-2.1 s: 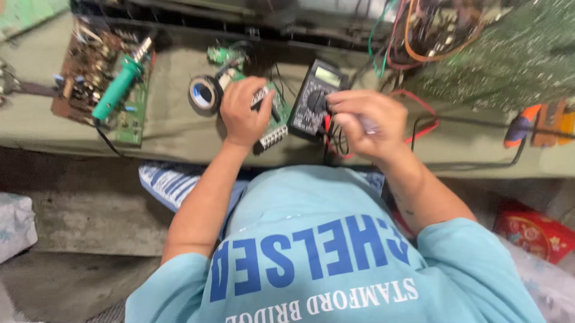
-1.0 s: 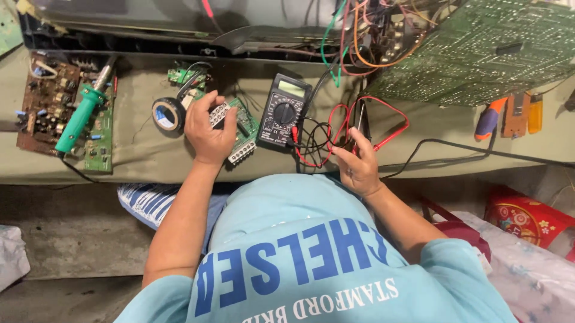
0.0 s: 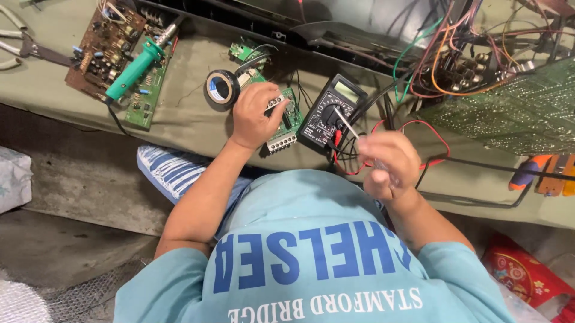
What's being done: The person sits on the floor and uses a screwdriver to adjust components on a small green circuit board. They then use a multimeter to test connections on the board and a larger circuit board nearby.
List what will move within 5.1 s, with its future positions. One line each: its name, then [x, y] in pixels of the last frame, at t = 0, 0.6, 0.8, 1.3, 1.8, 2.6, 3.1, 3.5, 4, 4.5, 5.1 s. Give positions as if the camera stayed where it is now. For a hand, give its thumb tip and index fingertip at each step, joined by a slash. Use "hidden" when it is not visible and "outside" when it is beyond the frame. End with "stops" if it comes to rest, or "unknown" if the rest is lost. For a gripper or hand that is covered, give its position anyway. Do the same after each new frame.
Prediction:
screwdriver with clear and red handle: [364, 145] [342, 143] [344, 139] [341, 140] [335, 141] [332, 142] [331, 141] [331, 141] [328, 138] [336, 140] [343, 111]
roll of black electrical tape: [222, 89] [222, 89] [222, 89] [222, 89] [220, 81] [227, 109] [214, 91] [195, 67] [204, 62] stops
green circuit board with white jack strips: [283, 122] [278, 119] [276, 117] [263, 121] stops
green circuit board with heatsink and cable: [252, 77] [252, 77] [252, 77] [252, 77] [252, 77] [252, 77] [252, 77] [252, 77] [252, 77] [253, 79] [245, 90]
small green circuit board with white knob: [243, 53] [243, 53] [243, 53] [243, 53] [243, 53] [243, 53] [243, 53] [243, 53] [243, 53] [243, 53] [255, 57]
left hand: [287, 98]/[278, 95] [289, 101]/[280, 96] [292, 104]/[284, 98] [235, 114]/[224, 107] [244, 97]/[227, 83] [245, 104]/[226, 120] [231, 95]/[218, 104] [210, 83]/[202, 80] [265, 74]/[244, 49] [263, 71]/[252, 58] [251, 48]/[248, 58]
right hand: [378, 182]/[358, 150] [338, 149]/[335, 143] [337, 148]/[335, 143] [336, 150]/[333, 144] [328, 149]/[326, 145] [325, 151]/[324, 147] [322, 149]/[321, 145] [321, 148]/[322, 144] [322, 146]/[320, 142] [331, 148]/[328, 143] [337, 99]/[325, 96]

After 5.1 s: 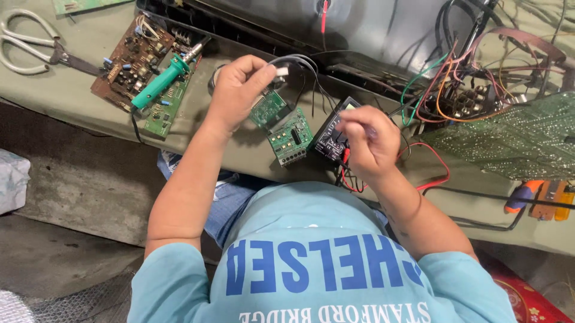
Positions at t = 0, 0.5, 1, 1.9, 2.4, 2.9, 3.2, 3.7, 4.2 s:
screwdriver with clear and red handle: [358, 131] [344, 113] [344, 113] [380, 121] [403, 120] [389, 139] [381, 150] [368, 169] [419, 190]
green circuit board with heatsink and cable: [267, 108] [289, 125] [296, 141] [244, 95] [263, 103] [290, 114] [271, 108] stops
small green circuit board with white knob: [278, 79] [300, 90] [311, 103] [336, 126] [359, 115] [381, 106] [358, 108] [329, 132] [309, 136]
left hand: [274, 71]/[270, 79] [292, 76]/[298, 90] [300, 93]/[315, 97] [210, 64]/[233, 68] [281, 107]/[266, 83] [304, 129]/[295, 103] [331, 149]/[321, 108] [329, 148]/[332, 105] [298, 124]/[337, 116]
right hand: [353, 120]/[342, 117] [319, 105]/[321, 90] [305, 116]/[315, 92] [349, 129]/[347, 110] [374, 116]/[371, 101] [395, 104]/[385, 98] [374, 108]/[369, 98] [328, 147]/[340, 143] [505, 204]/[444, 159]

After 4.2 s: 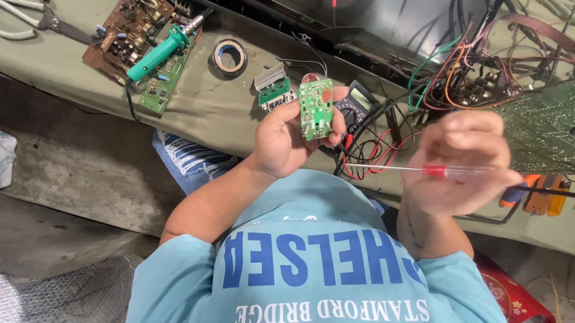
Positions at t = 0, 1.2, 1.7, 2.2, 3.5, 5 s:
screwdriver with clear and red handle: [426, 170] [380, 183] [383, 179] [387, 177] [387, 182] [383, 181]
small green circuit board with white knob: [315, 109] [318, 135] [319, 140] [321, 140] [327, 139] [330, 141]
left hand: [302, 100]/[343, 94] [302, 113]/[344, 103] [308, 123]/[343, 112] [310, 122]/[344, 112] [316, 120]/[351, 110] [317, 120]/[354, 110]
right hand: [515, 183]/[454, 138] [353, 179]/[354, 168] [351, 155]/[369, 159] [336, 153]/[349, 154] stops

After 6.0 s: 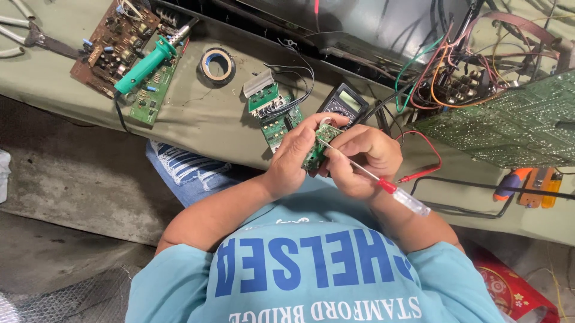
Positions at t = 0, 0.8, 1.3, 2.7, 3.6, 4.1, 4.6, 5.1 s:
left hand: [311, 128]/[345, 117] [309, 129]/[343, 112] [309, 130]/[342, 112] [309, 129]/[344, 110] [303, 127]/[335, 108] stops

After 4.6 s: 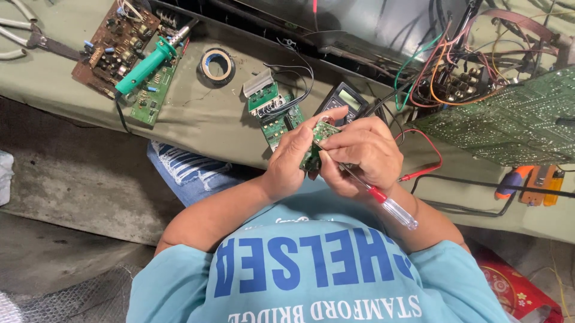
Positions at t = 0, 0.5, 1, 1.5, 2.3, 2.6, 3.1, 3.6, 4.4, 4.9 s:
screwdriver with clear and red handle: [371, 188] [375, 190] [372, 193] [369, 195] [365, 192] [366, 193] [384, 187] [376, 189] [351, 183] [354, 185]
small green circuit board with white knob: [318, 143] [319, 143] [322, 143] [324, 146] [318, 144] [317, 143] [310, 139] [305, 132] stops
left hand: [301, 128]/[335, 110] [302, 125]/[336, 108] [304, 128]/[339, 109] [304, 127]/[338, 108] [301, 126]/[337, 104] [298, 125]/[334, 102] [294, 121]/[330, 99] [287, 118]/[319, 94] [295, 123]/[313, 98] [297, 124]/[315, 100]
right hand: [317, 151]/[328, 156] [318, 153]/[328, 159] [322, 152]/[329, 158] [325, 157]/[330, 159] [317, 158]/[324, 160] [318, 157]/[323, 159] [325, 159]/[331, 151] [349, 198]/[334, 156] [330, 170]/[327, 163] [333, 171]/[329, 165]

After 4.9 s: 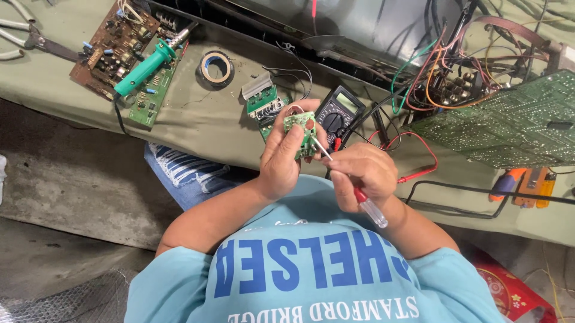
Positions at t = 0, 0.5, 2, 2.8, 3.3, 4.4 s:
screwdriver with clear and red handle: [353, 187] [349, 184] [357, 181] [386, 168] [384, 161] [386, 159]
small green circuit board with white knob: [301, 135] [303, 137] [308, 138] [315, 137] [317, 139] [316, 142]
left hand: [297, 125]/[315, 102] [284, 125]/[321, 105] [292, 127]/[319, 109] [302, 133]/[324, 107] [305, 137]/[328, 110] [300, 136]/[325, 110]
right hand: [332, 172]/[328, 167] [322, 167]/[325, 160] [328, 163]/[327, 160] [350, 157]/[349, 151] [356, 149]/[354, 143] [358, 146]/[356, 142]

